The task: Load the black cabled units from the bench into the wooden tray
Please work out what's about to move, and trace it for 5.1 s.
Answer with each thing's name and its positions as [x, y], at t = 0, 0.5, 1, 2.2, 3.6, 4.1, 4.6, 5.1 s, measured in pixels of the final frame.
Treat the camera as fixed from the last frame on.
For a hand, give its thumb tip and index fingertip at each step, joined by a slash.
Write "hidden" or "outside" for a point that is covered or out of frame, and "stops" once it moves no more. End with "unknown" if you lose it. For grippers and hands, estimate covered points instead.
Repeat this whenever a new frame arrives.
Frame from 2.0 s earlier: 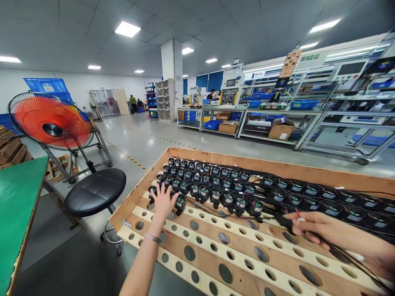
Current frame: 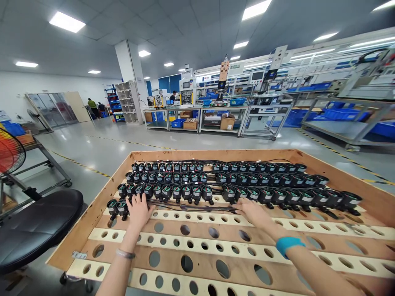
left hand: [151, 204]/[144, 193] [149, 202]/[144, 194] [148, 203]/[143, 193] [147, 215]/[144, 203] [147, 220]/[147, 209] stops
right hand: [239, 208]/[234, 209] [236, 211]/[231, 212] [230, 215]/[223, 209] [262, 211]/[258, 216] [269, 213]/[262, 212] [261, 211]/[261, 211] [261, 210]/[262, 211] [269, 213]/[261, 213]

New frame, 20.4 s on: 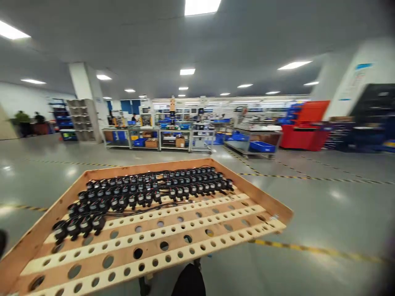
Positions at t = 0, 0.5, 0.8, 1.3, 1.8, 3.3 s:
bunch of black cabled units: hidden outside [174, 228] [106, 211] [101, 214] [111, 213]

